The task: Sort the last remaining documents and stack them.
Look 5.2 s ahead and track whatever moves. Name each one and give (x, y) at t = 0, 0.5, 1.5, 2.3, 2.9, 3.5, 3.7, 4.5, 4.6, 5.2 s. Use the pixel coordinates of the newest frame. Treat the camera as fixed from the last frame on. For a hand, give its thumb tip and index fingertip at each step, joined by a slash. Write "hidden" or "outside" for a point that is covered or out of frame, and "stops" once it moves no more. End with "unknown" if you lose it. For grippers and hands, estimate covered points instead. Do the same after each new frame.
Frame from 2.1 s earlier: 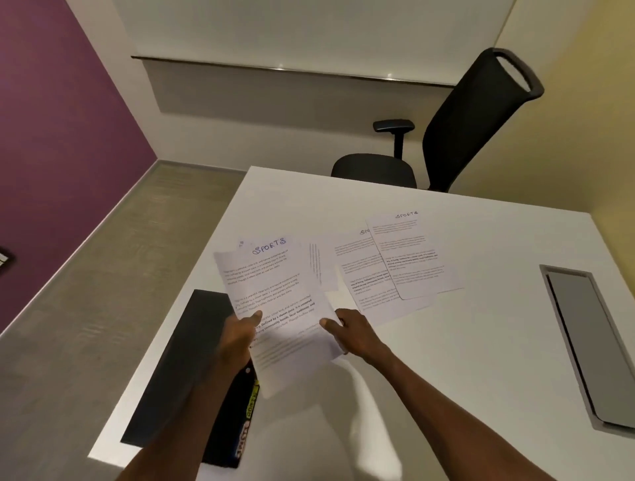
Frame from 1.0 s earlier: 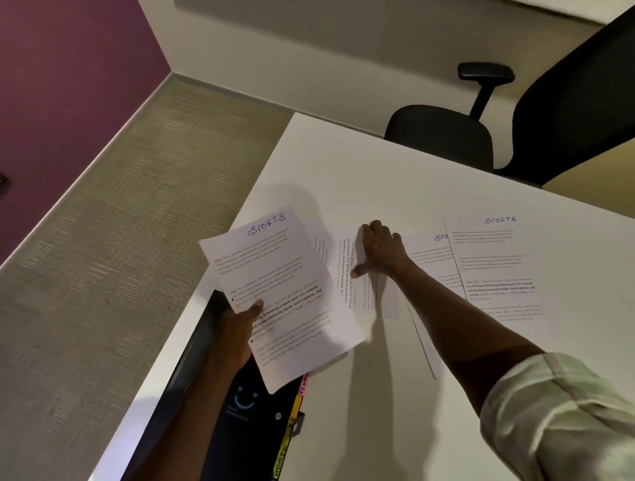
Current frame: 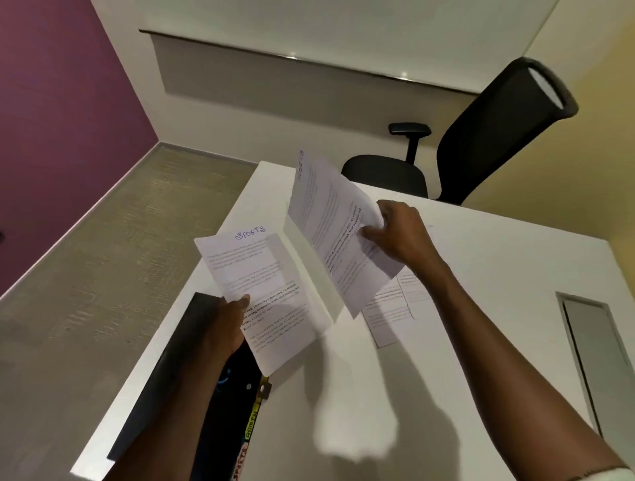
stack of printed SPORTS papers: (264, 296) (347, 333) (425, 300) (407, 327) (401, 330) (397, 296) (384, 291) (364, 300) (368, 305) (387, 316)
printed SPORTS sheet: (337, 230) (359, 306) (416, 296) hidden hidden hidden hidden hidden hidden hidden
printed SPORTS sheet: (421, 288) (421, 288) (421, 288) (421, 288) (421, 288) (421, 288) (428, 267) (446, 294) (457, 306) (509, 313)
left hand: (251, 298)/(253, 292) (331, 320)/(339, 310) (406, 307)/(391, 289) (389, 341)/(382, 323) (382, 324)/(383, 315) (377, 291)/(378, 284) (367, 286)/(367, 279) (351, 296)/(349, 288) (352, 299)/(353, 291) (370, 307)/(369, 304)
right hand: (358, 227)/(367, 216) (413, 312)/(428, 302) (456, 311)/(458, 298) (424, 351)/(426, 334) (437, 345)/(434, 335) (468, 299)/(466, 305) (465, 292)/(474, 297) (459, 322)/(475, 325) (467, 336)/(478, 341) (534, 342)/(560, 356)

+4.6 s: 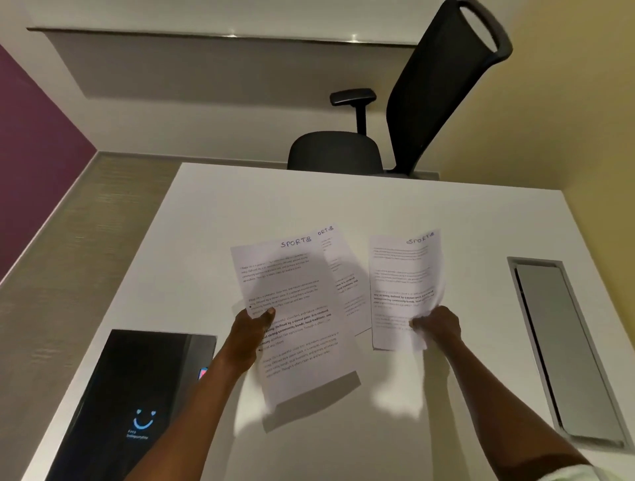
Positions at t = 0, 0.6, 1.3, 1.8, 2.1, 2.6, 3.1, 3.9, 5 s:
stack of printed SPORTS papers: (295, 314) (308, 328) (332, 360) (352, 377) (368, 375) (365, 327) (350, 353) (293, 312) (265, 311)
printed SPORTS sheet: (405, 291) (450, 307) (384, 339) (389, 353) (380, 363) (367, 322) hidden hidden hidden
printed SPORTS sheet: (346, 280) (346, 280) (346, 280) (346, 280) (346, 280) (346, 280) (346, 280) (346, 279) (355, 261)
left hand: (275, 312)/(277, 301) (285, 322)/(288, 318) (327, 344)/(327, 325) (318, 355)/(329, 334) (325, 333)/(343, 329) (325, 326)/(325, 307) (331, 361)/(321, 338) (272, 313)/(272, 307) (249, 312)/(250, 305)
right hand: (412, 325)/(425, 327) (464, 332)/(490, 346) (426, 379)/(442, 357) (417, 385)/(431, 357) (404, 371)/(402, 340) (388, 349)/(401, 328) (367, 373)/(376, 351) (363, 310)/(386, 299) (384, 294)/(392, 294)

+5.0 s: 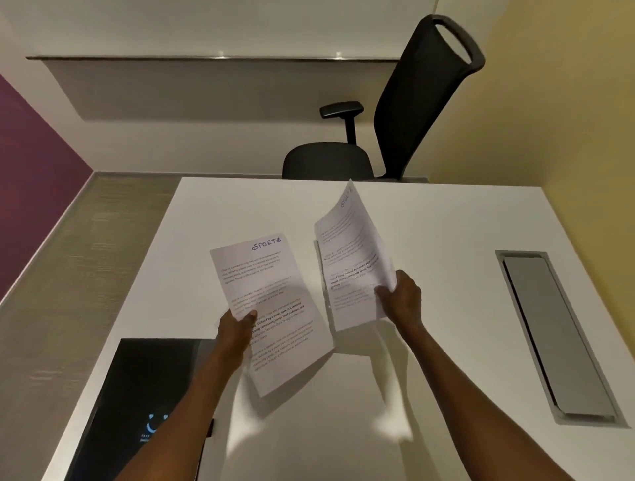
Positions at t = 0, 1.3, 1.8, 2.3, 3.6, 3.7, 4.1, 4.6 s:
stack of printed SPORTS papers: (271, 310) (361, 328) (394, 349) (395, 364) (352, 368) (341, 375) (314, 400) (291, 430)
printed SPORTS sheet: (353, 262) (363, 330) hidden hidden hidden hidden hidden hidden
left hand: (256, 312)/(257, 305) (332, 316)/(331, 311) (377, 350)/(355, 327) (380, 374)/(361, 353) (333, 380)/(318, 356) (320, 390)/(303, 369) (293, 425)/(280, 400) (255, 422)/(260, 419)
right hand: (383, 288)/(390, 288) (399, 325)/(398, 315) (422, 348)/(426, 329) (423, 378)/(423, 355) (379, 385)/(383, 361) (368, 392)/(374, 372) (336, 431)/(342, 415) (319, 444)/(330, 417)

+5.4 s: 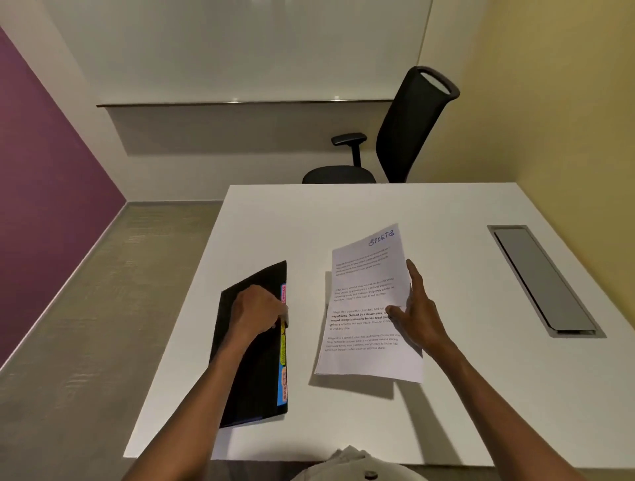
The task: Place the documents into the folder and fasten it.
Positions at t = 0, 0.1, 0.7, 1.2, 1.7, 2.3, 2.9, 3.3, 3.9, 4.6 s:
stack of printed SPORTS papers: (369, 307) (368, 298) (397, 292) (380, 278) (388, 280) (394, 280) (411, 279) (431, 282) (470, 278) (475, 287)
black expanding folder with smiley logo: (252, 347) (264, 346) (366, 321) (357, 317) (362, 317) (364, 317) (377, 312) (389, 313) (382, 314) (371, 314)
left hand: (283, 310)/(278, 320) (297, 305)/(290, 311) (377, 264)/(368, 271) (356, 274)/(316, 290) (353, 291)/(348, 293) (374, 276)/(346, 281) (372, 298)/(354, 260) (384, 300)/(387, 302) (404, 299)/(398, 298) (400, 298)/(389, 292)
right hand: (390, 308)/(407, 262) (386, 296)/(402, 249) (371, 295)/(398, 294) (370, 273)/(374, 282) (378, 270)/(376, 265) (384, 270)/(381, 265) (401, 268)/(398, 263) (422, 274)/(423, 274) (472, 279)/(466, 272) (497, 284)/(499, 271)

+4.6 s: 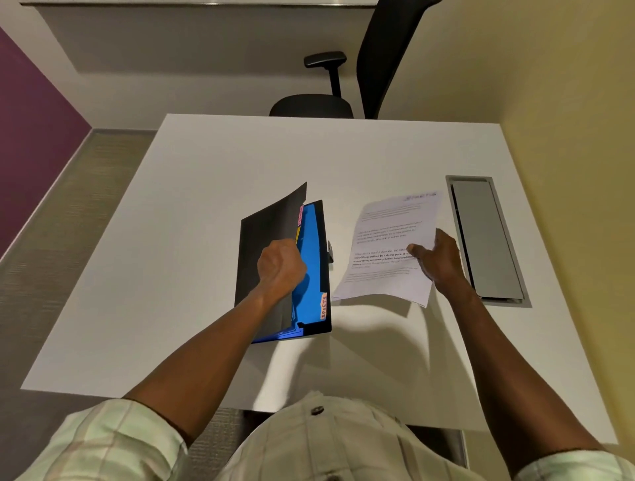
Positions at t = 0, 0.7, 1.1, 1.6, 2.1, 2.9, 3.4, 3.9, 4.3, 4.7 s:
stack of printed SPORTS papers: (389, 250) (387, 244) (391, 229) (385, 228) (360, 219) (296, 237) (273, 248) (259, 258) (260, 257) (270, 252)
black expanding folder with smiley logo: (283, 270) (280, 270) (281, 271) (278, 271) (277, 273) (263, 277) (261, 274) (260, 270) (261, 269) (263, 266)
left hand: (299, 258)/(289, 250) (293, 257)/(284, 249) (289, 257)/(282, 253) (285, 259)/(278, 256) (284, 258)/(277, 256) (263, 252)/(259, 251) (247, 252)/(244, 255) (243, 254)/(245, 247) (248, 252)/(244, 247) (253, 247)/(247, 248)
right hand: (411, 249)/(420, 234) (417, 251)/(420, 240) (418, 238)/(422, 227) (413, 238)/(415, 228) (393, 224)/(395, 226) (313, 224)/(314, 226) (289, 228)/(286, 222) (260, 260)/(268, 245) (258, 247)/(272, 232) (320, 225)/(320, 228)

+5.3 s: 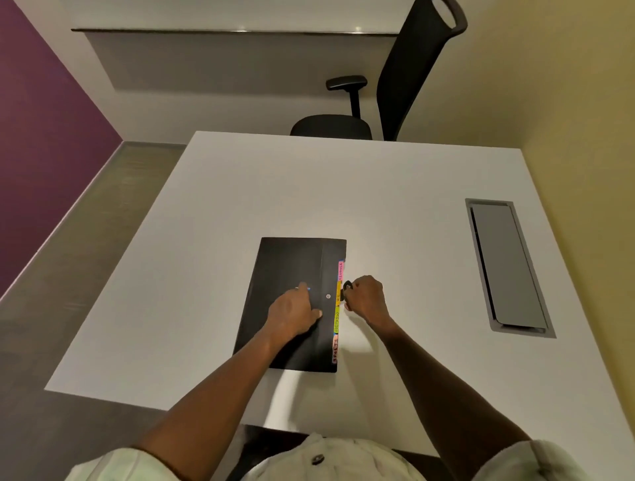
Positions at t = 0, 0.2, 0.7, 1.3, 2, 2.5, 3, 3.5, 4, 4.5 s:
black expanding folder with smiley logo: (296, 301) (295, 301) (293, 299) (292, 300) (292, 302) (287, 302) (215, 274) (158, 277) stops
left hand: (322, 311)/(306, 291) (304, 323)/(309, 295) (285, 326)/(300, 301) (286, 328)/(299, 302) (255, 307)/(246, 298) (242, 305)/(243, 308) (168, 273)/(170, 261) (107, 280)/(116, 270) (117, 287)/(125, 283) (116, 287)/(125, 278)
right hand: (350, 291)/(355, 302) (347, 297)/(348, 310) (327, 298)/(330, 306) (317, 311)/(321, 312) (334, 307)/(344, 304) (325, 311)/(330, 305) (257, 286)/(265, 279) (201, 285)/(208, 278) (200, 288)/(198, 286) (200, 288)/(193, 284)

